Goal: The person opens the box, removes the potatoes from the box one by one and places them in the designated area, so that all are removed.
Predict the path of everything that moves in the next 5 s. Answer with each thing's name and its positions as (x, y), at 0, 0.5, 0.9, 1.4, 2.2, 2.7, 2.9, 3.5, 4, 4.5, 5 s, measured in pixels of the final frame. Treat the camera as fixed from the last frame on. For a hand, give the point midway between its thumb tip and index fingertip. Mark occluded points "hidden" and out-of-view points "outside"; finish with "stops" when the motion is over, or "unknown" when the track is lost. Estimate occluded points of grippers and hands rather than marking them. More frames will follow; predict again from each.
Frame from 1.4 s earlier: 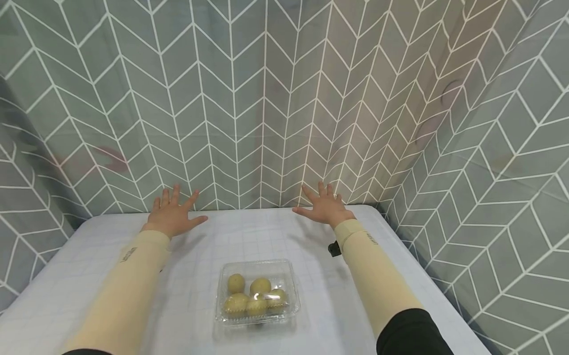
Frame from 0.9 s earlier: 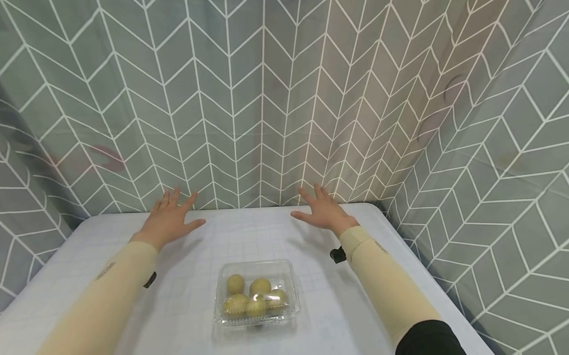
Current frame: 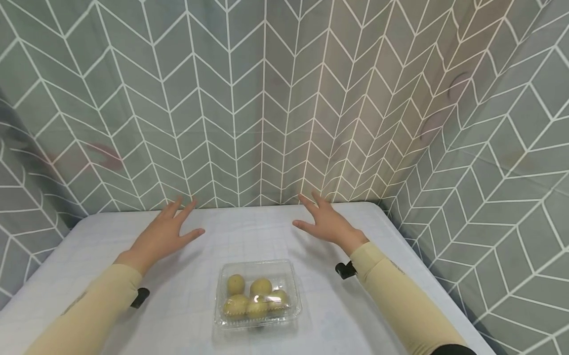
left hand: (194, 217) (197, 227) (198, 234) (203, 245) (213, 269) (218, 284) (222, 291) (228, 302) (230, 306) stops
right hand: (295, 209) (293, 216) (293, 224) (294, 236) (293, 262) (291, 281) (289, 288) (288, 302) stops

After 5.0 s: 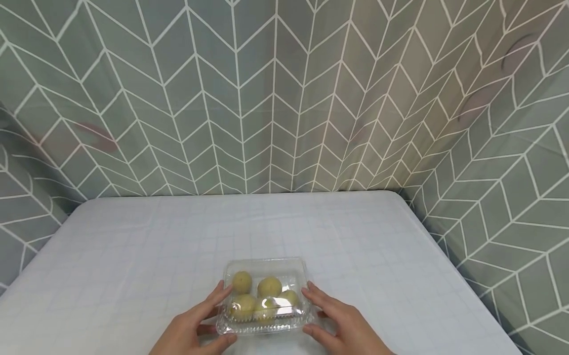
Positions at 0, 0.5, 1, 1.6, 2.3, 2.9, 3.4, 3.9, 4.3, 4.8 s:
clear plastic clamshell box: (266, 295) (267, 294) (268, 294) (268, 293) (269, 293) (271, 292) (270, 289) (270, 278) stops
left hand: (234, 315) (232, 313) (231, 310) (232, 311) (230, 307) (231, 292) (229, 255) (227, 235) (224, 233) (228, 247)
right hand: (301, 315) (303, 312) (303, 310) (306, 308) (308, 302) (311, 281) (307, 247) (305, 221) (301, 225) (297, 245)

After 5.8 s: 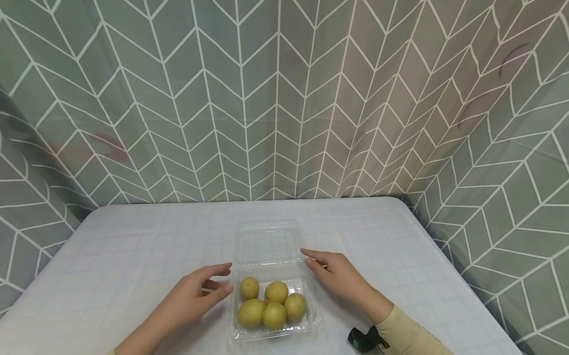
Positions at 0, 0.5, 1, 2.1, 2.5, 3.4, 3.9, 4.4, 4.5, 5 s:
small yellow potato: (295, 307) (295, 307) (295, 307) (295, 307) (294, 307) (295, 303) (292, 295) (296, 283) (298, 280) (305, 272)
left hand: (229, 278) (227, 302) (229, 309) stops
right hand: (302, 258) (302, 258) (302, 259) (287, 304) (286, 308) (286, 305) (285, 302) (290, 289) (291, 286) (301, 277)

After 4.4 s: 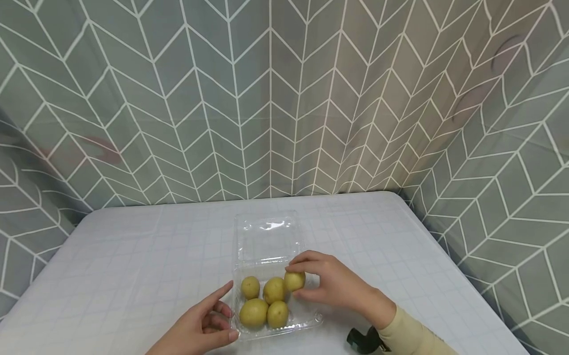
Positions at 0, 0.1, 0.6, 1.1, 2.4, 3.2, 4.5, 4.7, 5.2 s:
small yellow potato: (294, 280) (296, 277) (303, 269) (315, 256) (343, 239) (345, 240) (352, 245) stops
right hand: (289, 287) (290, 284) (299, 275) (311, 262) (340, 241) (345, 242) (345, 243) (346, 242) (350, 240)

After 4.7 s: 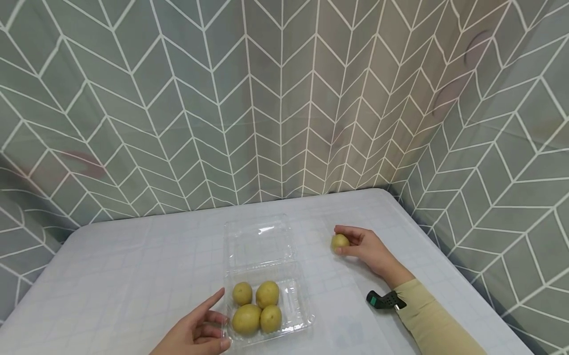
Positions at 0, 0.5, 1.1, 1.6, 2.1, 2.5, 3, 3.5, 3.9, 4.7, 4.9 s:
right hand: (335, 241) (339, 238) (346, 231) (337, 235) (325, 243) (309, 254) (282, 275) (270, 287) (267, 296) (261, 301) (261, 292)

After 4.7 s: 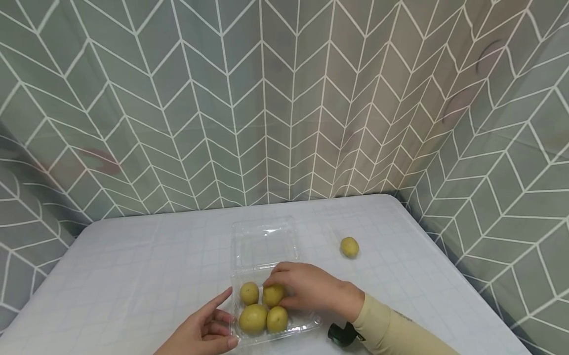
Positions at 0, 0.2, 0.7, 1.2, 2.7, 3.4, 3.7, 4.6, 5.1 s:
small yellow potato: (274, 294) (276, 284) (285, 274) (306, 257) (372, 230) (381, 235) stops
right hand: (269, 301) (270, 292) (280, 281) (301, 263) (368, 231) (379, 236) stops

